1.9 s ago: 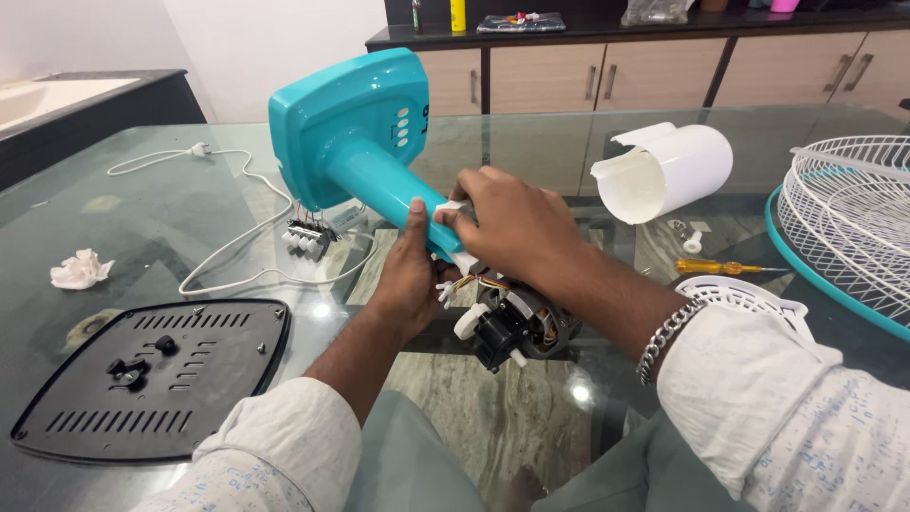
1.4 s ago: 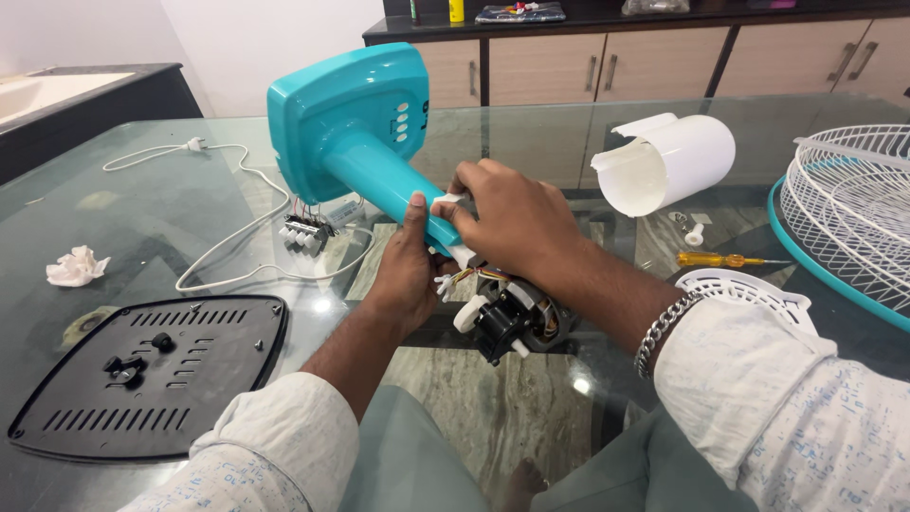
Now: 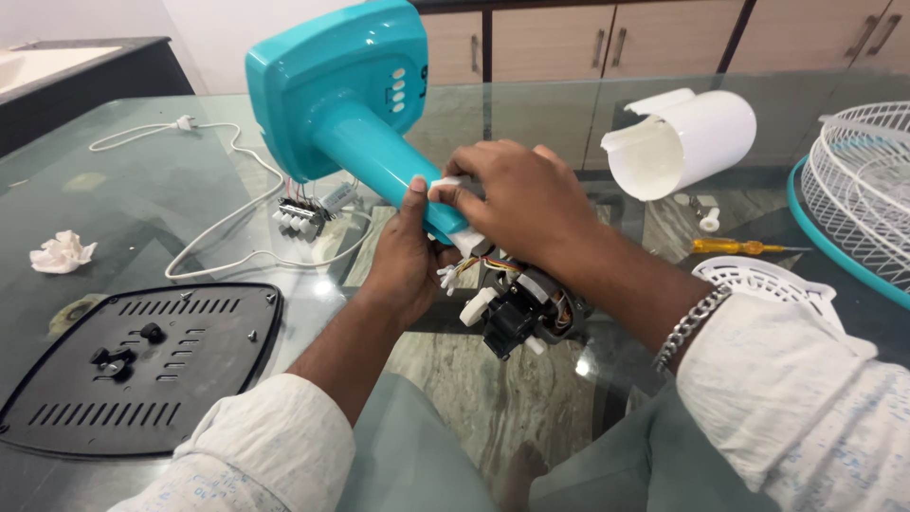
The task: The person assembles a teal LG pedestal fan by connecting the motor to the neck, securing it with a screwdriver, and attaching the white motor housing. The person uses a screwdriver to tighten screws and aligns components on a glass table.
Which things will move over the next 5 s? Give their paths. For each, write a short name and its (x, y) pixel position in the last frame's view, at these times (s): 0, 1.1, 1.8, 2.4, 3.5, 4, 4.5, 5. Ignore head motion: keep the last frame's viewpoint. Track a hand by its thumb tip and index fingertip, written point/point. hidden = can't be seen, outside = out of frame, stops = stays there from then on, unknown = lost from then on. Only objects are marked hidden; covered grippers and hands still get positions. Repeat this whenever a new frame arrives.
teal fan stand: (351, 119) (347, 133) (355, 126) (353, 137) (348, 127) (331, 109) (274, 134) (265, 150)
metal fan motor: (535, 302) (535, 302) (535, 302) (535, 302) (540, 295) (558, 284) (575, 249) (540, 244)
white wing knob: (451, 185) (448, 195) (447, 191) (452, 195) (445, 196) (446, 188) (452, 211) (449, 228)
left hand: (412, 183)/(451, 199) (409, 189)/(452, 205) (418, 189)/(459, 213) (415, 191)/(450, 203) (411, 194)/(443, 209) (411, 188)/(437, 183) (430, 183)/(464, 200) (432, 192)/(457, 199)
right hand: (440, 192)/(459, 183) (439, 202)/(459, 183) (437, 194)/(464, 183) (520, 144)/(531, 150) (480, 257)/(493, 252) (502, 244)/(488, 232) (533, 209)/(517, 169) (535, 220)/(508, 191)

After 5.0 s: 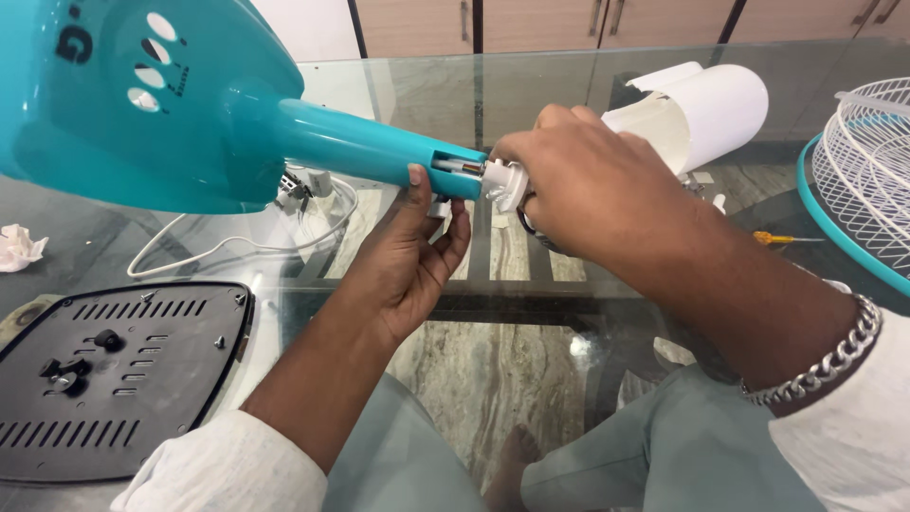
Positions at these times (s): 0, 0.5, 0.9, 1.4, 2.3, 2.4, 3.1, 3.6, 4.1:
teal fan stand: (220, 121) (230, 140) (225, 155) (222, 160) (221, 156) (222, 155) (215, 157) stops
metal fan motor: (543, 228) (551, 230) (558, 232) (567, 234) stops
yellow screwdriver: (775, 239) (775, 239) (775, 239) (761, 230) (749, 221) (735, 184) (507, 107) (482, 117) (465, 122)
white wing knob: (439, 209) (449, 217) (436, 234) hidden hidden hidden hidden hidden hidden
left hand: (418, 168)/(447, 175) (431, 177)/(441, 173) (421, 175)/(431, 177) (388, 171)/(420, 185) (392, 172)/(417, 187) (390, 170)/(425, 183) (393, 173)/(420, 188) stops
right hand: (535, 199)/(504, 166) (525, 212)/(512, 181) (529, 240)/(507, 197) (541, 169)/(546, 144) (735, 231)/(719, 204) (724, 206)/(714, 182) (509, 114)/(507, 87) (482, 125)/(481, 97) (475, 135)/(440, 66)

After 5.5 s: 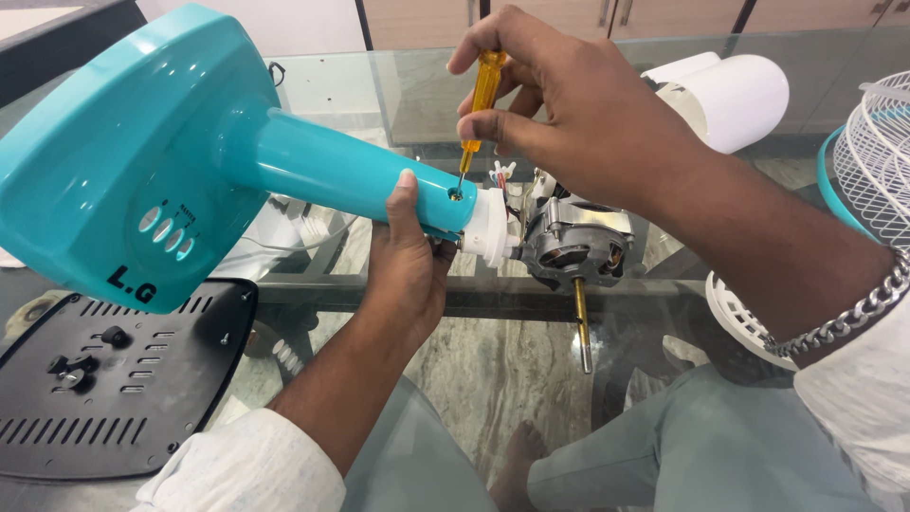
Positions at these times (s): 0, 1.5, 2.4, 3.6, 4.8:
left hand: (401, 178)/(417, 180) (420, 184)/(422, 188) (429, 185)/(431, 188) stops
right hand: (461, 129)/(464, 70) (465, 107)/(466, 70) (471, 99)/(469, 59) (478, 103)/(445, 21) (464, 95)/(471, 71)

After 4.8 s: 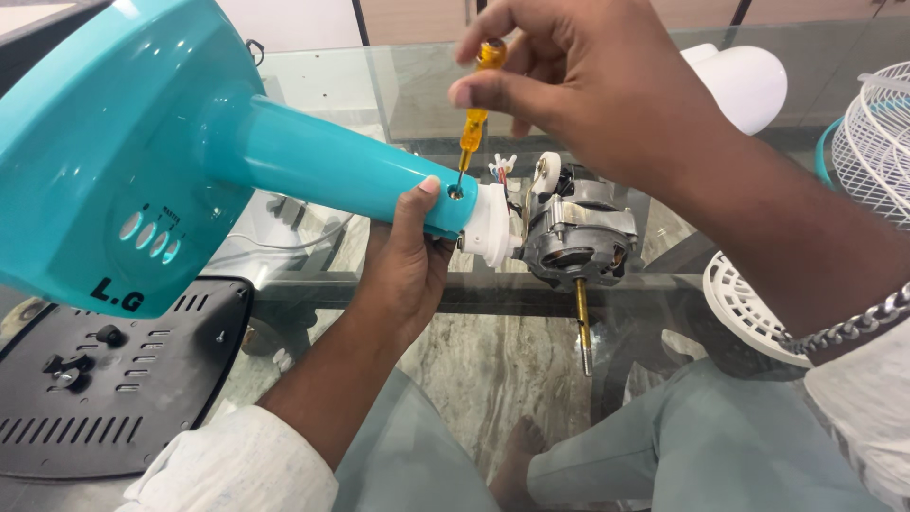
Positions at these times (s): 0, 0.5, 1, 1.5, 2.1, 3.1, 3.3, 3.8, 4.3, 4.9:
right hand: (462, 89)/(470, 65) (475, 100)/(429, 51) (459, 107)/(471, 46) (465, 95)/(490, 45) (461, 107)/(483, 68) (470, 105)/(460, 70) (474, 99)/(443, 48) (456, 104)/(498, 86) (458, 104)/(475, 81) (447, 118)/(467, 82)

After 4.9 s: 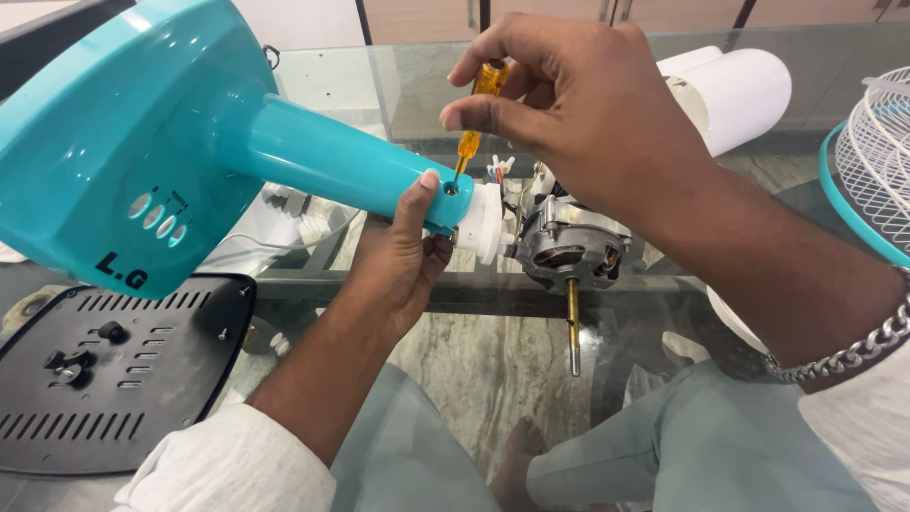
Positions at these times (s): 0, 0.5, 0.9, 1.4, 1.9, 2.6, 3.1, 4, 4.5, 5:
yellow screwdriver: (475, 122) (471, 125) (455, 130) (455, 126) (448, 130) (468, 115) (453, 132) (460, 120) (460, 124) (470, 121)
right hand: (450, 116)/(470, 80) (462, 111)/(449, 67) (451, 122)/(438, 92) (439, 133)/(451, 68) (446, 108)/(424, 70) (457, 106)/(457, 33) (475, 124)/(413, 82) (456, 97)/(420, 39) (464, 106)/(455, 68) (447, 114)/(485, 62)

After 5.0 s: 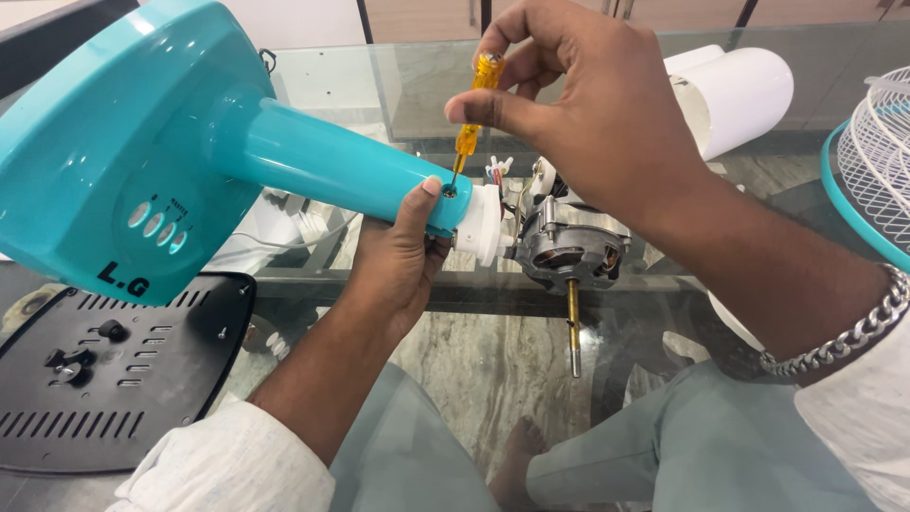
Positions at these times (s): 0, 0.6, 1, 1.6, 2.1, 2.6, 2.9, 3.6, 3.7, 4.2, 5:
yellow screwdriver: (472, 122) (456, 136) (457, 128) (459, 124) (464, 136) (475, 122) (469, 127) (471, 115) (473, 115) (485, 113) (517, 60)
right hand: (449, 115)/(487, 63) (467, 132)/(424, 94) (469, 121)/(447, 82) (431, 123)/(460, 63) (445, 146)/(426, 121) (489, 137)/(456, 125) (457, 151)/(450, 132) (442, 123)/(461, 103) (443, 118)/(465, 101) (454, 107)/(481, 104) (488, 44)/(505, 59)

